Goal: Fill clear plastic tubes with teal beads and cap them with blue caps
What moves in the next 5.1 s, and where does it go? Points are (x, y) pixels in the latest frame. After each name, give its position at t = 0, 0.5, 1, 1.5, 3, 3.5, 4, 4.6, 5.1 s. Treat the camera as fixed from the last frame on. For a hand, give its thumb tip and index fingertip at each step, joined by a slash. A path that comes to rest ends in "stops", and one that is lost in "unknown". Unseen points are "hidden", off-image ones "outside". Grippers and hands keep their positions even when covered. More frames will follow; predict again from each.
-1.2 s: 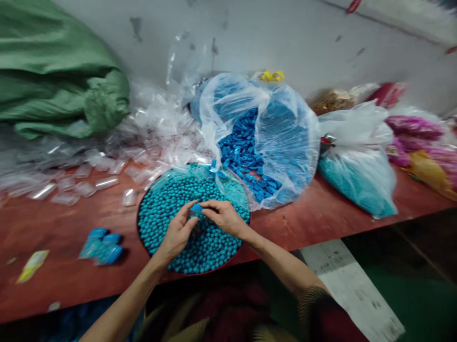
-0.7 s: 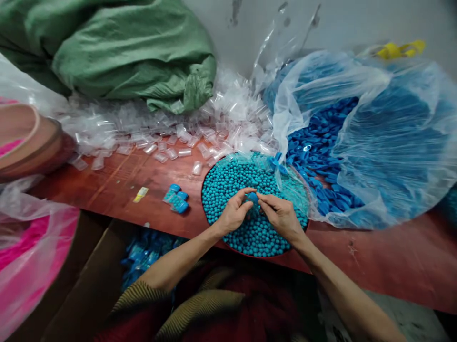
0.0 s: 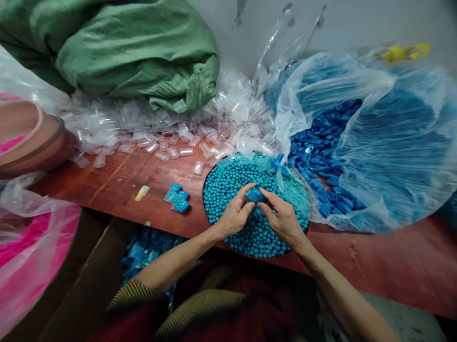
clear tube of teal beads with blue cap: (253, 198) (251, 204) (210, 195) (198, 185) stops
clear tube of teal beads: hidden hidden hidden hidden (251, 180) (249, 183) (251, 191) (246, 191) (252, 194)
blue cap: hidden hidden hidden (282, 166) (272, 181) (265, 180) (255, 187) (266, 190) (255, 190)
left hand: (255, 203)/(256, 186) (255, 206)/(255, 198) (213, 198)/(213, 189) (233, 189)/(236, 183) (255, 184)/(255, 180) (257, 186)/(254, 179) (260, 192)/(257, 181) (254, 195)/(254, 183) (259, 198)/(259, 181)
right hand: (257, 204)/(256, 189) (239, 220)/(252, 193) (242, 214)/(245, 192) (282, 172)/(280, 161) (275, 187)/(269, 179) (271, 184)/(266, 180) (263, 190)/(260, 190) (272, 195)/(268, 193) (264, 195)/(260, 196)

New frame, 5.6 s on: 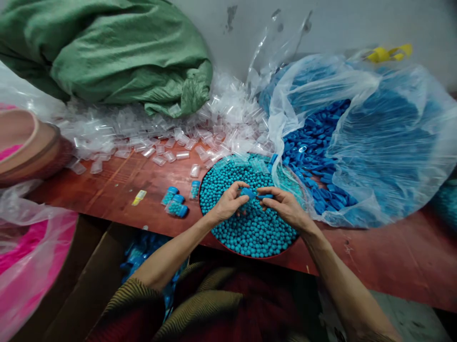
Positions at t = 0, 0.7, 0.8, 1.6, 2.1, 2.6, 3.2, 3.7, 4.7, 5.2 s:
clear tube of teal beads: (245, 198) (251, 206) (250, 206) (177, 191) (179, 178) stops
blue cap: (247, 192) (251, 197) (250, 197) (178, 186) (181, 173) stops
clear plastic tube: hidden hidden hidden hidden hidden hidden hidden hidden (247, 169) (249, 184)
left hand: (252, 196)/(249, 188) (256, 202)/(255, 196) (257, 201)/(255, 197) (181, 191)/(178, 180) (190, 195)/(190, 185) (264, 170)/(270, 165) (284, 165)/(283, 165) unknown
right hand: (260, 200)/(255, 190) (239, 215)/(250, 189) (239, 216)/(250, 190) (250, 213)/(250, 193) (290, 204)/(292, 189) (305, 196)/(302, 199) (302, 191)/(295, 184) (302, 201)/(298, 201) (262, 181)/(254, 172) (272, 196)/(271, 185)

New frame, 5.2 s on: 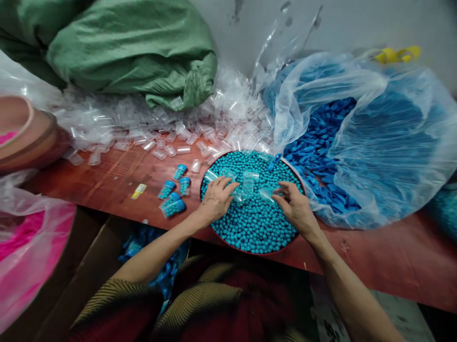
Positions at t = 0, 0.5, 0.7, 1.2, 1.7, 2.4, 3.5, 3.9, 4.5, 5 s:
bunch of clear plastic tubes: (239, 197) (252, 198) (252, 203) (247, 203) (247, 199) (254, 199) (242, 199) (246, 198) (253, 200) (251, 199)
left hand: (231, 195)/(239, 185) (246, 204)/(251, 199) (246, 209)/(253, 202) (244, 211)/(246, 202) (244, 210)/(247, 198) (246, 209)/(253, 195) (237, 210)/(244, 187) (242, 208)/(246, 189) (245, 209)/(253, 185) (247, 210)/(258, 190)
right hand: (273, 195)/(273, 183) (266, 199)/(263, 191) (260, 205)/(253, 196) (256, 196)/(249, 185) (254, 194)/(247, 187) (268, 197)/(268, 189) (245, 176)/(242, 166) (252, 187)/(248, 189) (258, 189)/(250, 189) (238, 179)/(235, 173)

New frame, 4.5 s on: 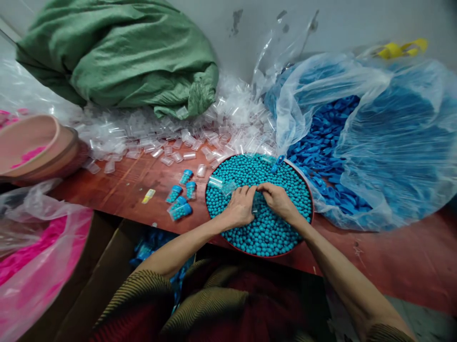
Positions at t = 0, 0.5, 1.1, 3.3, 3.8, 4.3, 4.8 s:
bunch of clear plastic tubes: (257, 201) (255, 201) (254, 205) (254, 194) (252, 197) (247, 203) (247, 201)
left hand: (250, 211)/(257, 187) (252, 212)/(262, 191) (246, 214)/(258, 191) (261, 208)/(252, 176) (257, 211)/(252, 182) (249, 208)/(249, 199) (251, 206)/(249, 202)
right hand: (262, 191)/(254, 191) (241, 181)/(239, 175) (232, 177)/(234, 173) (271, 171)/(259, 173) (254, 180)/(249, 179) (277, 162)/(280, 158) (306, 166)/(305, 162)

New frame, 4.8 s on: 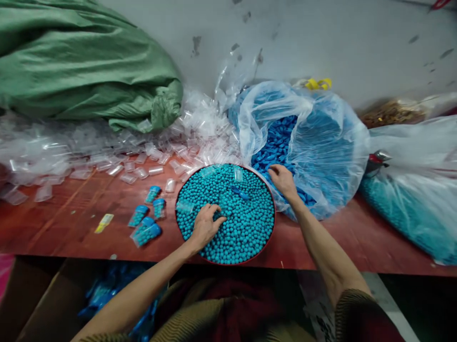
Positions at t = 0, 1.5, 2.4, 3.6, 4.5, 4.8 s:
clear tube of teal beads: hidden hidden (210, 212) (219, 221) (219, 224) (221, 226)
blue cap: hidden (243, 189) (227, 203) (220, 214) (220, 219) (222, 221)
handful of blue caps: (272, 173) (238, 197) stops
left hand: (223, 217)/(221, 213) (220, 216)/(218, 213) (218, 212)/(215, 208) (224, 220)/(224, 205) (226, 221)/(226, 212) (228, 226)/(227, 215)
right hand: (266, 174)/(266, 170) (239, 192)/(239, 186) (232, 207)/(226, 199) (230, 218)/(223, 215) (232, 224)/(228, 221) (235, 215)/(235, 205)

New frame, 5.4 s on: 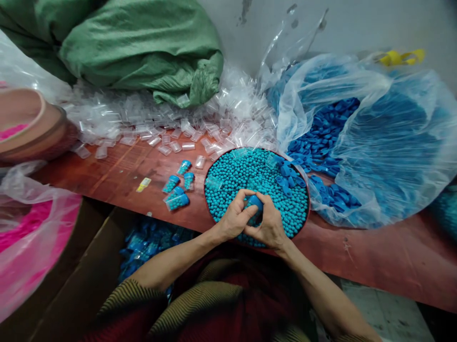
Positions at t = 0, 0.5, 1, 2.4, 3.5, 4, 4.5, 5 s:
clear tube of teal beads: (253, 209) (221, 196) (176, 181) stops
blue cap: (255, 200) (224, 193) (171, 178) stops
clear tube of teal beads: hidden hidden (245, 194) (249, 189) (251, 193) (253, 197) (252, 199) (253, 202)
blue cap: hidden hidden hidden (279, 186) (255, 189) (256, 193) stops
left hand: (258, 207)/(255, 198) (223, 198)/(224, 189) (240, 196)/(241, 190) (251, 192)/(247, 190) (257, 196)/(254, 187) (256, 199)/(259, 187) (256, 199)/(257, 189) (257, 202)/(258, 183)
right hand: (242, 218)/(253, 192) (239, 219)/(241, 198) (278, 182)/(281, 180) (277, 189)/(276, 189) (261, 194)/(256, 192) (263, 199)/(255, 196) (265, 202)/(259, 192) (243, 216)/(254, 181)

